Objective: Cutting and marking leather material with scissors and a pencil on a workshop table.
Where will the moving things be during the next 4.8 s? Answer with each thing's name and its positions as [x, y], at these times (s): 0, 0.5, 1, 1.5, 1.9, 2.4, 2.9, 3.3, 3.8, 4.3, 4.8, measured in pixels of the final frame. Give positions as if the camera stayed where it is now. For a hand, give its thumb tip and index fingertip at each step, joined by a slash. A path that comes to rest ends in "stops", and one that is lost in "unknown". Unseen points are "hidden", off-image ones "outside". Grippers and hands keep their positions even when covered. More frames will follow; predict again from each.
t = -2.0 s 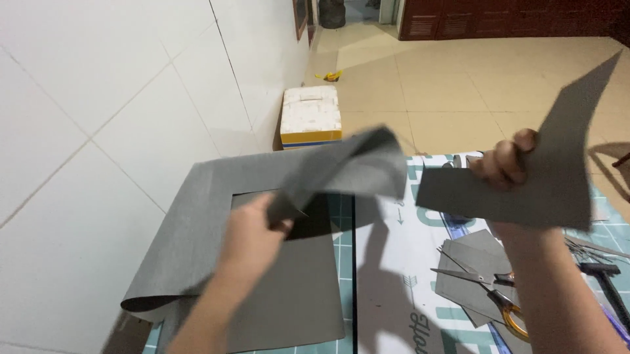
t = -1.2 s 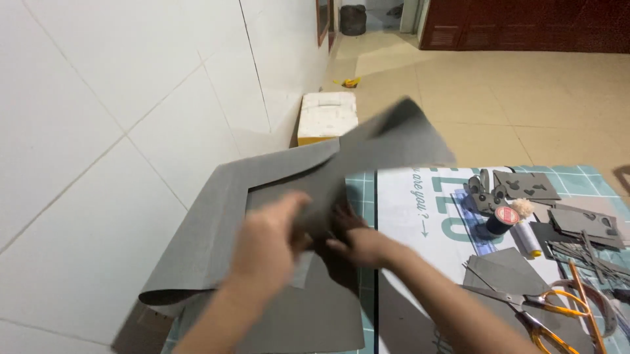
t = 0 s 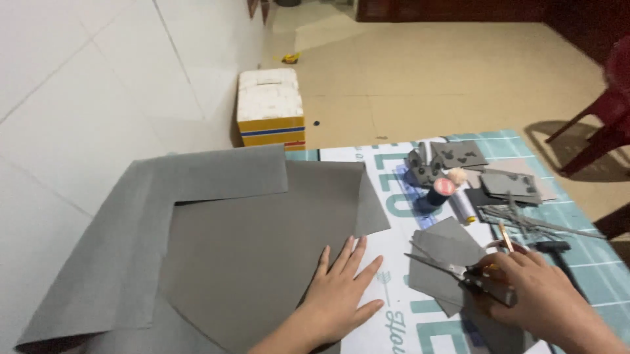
orange-handled scissors: [468, 278] [482, 236] [469, 239] [484, 198] [398, 207] [349, 234] [344, 251] [351, 250] stops
stitched gray leather square: [440, 264] [440, 264] [436, 264] [416, 237] [323, 220] [286, 208] [297, 214] [304, 217] stops
left hand: [381, 300]/[379, 256] [372, 284]/[375, 262] [369, 284]/[376, 262] [358, 252]/[355, 233] [316, 224]/[293, 232] [281, 215]/[244, 240] [293, 223]/[253, 248] [300, 228]/[283, 248] [300, 229]/[271, 252] [300, 228]/[271, 251] [299, 226]/[265, 249]
right hand: [485, 303]/[484, 270] [470, 255]/[482, 230] [465, 256]/[474, 235] [451, 234]/[453, 215] [369, 225]/[369, 214] [345, 255]/[341, 254] [351, 267]/[328, 270] [355, 267]/[335, 272] [352, 274]/[337, 274] [351, 273]/[341, 279] [350, 274]/[344, 281]

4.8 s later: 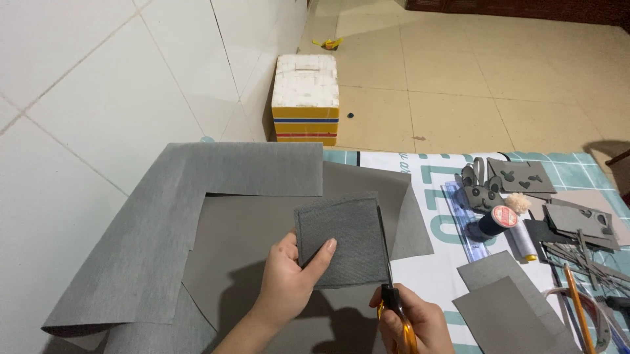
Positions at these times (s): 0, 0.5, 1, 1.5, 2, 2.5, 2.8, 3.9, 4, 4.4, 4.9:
orange-handled scissors: [389, 287] [394, 291] [406, 286] [404, 284] [403, 282] [420, 271] [460, 258] [379, 295] [382, 292] [390, 288] [445, 265]
stitched gray leather square: [342, 242] [346, 246] [358, 260] [358, 259] [360, 258] [362, 266] [366, 279] [316, 216] [319, 219] [328, 222] [378, 270]
left hand: [332, 244]/[293, 264] [335, 247]/[289, 267] [348, 261]/[301, 274] [349, 258]/[340, 270] [351, 257]/[338, 266] [355, 264]/[354, 252] [358, 271]/[347, 246] [319, 230]/[319, 253] [320, 231]/[324, 249] [330, 240]/[319, 266] [355, 269]/[361, 257]
right hand: [381, 304]/[373, 308] [397, 304]/[366, 305] [403, 295]/[372, 293] [395, 295]/[372, 291] [388, 294]/[386, 311] [416, 282]/[399, 290] [437, 257]/[428, 260] [368, 318]/[361, 312] [372, 316]/[363, 312] [380, 301]/[366, 303] [403, 277]/[429, 290]

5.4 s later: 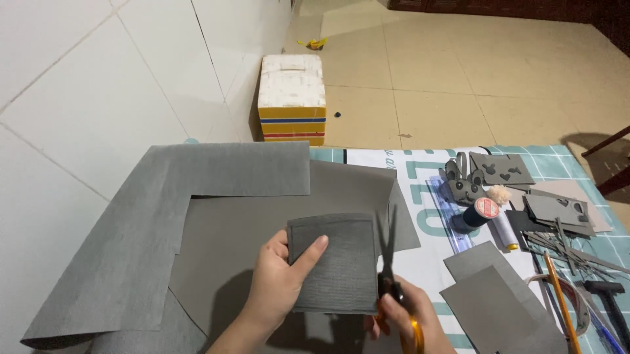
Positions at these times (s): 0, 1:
left hand: [323, 239]/[308, 253] [334, 249]/[310, 271]

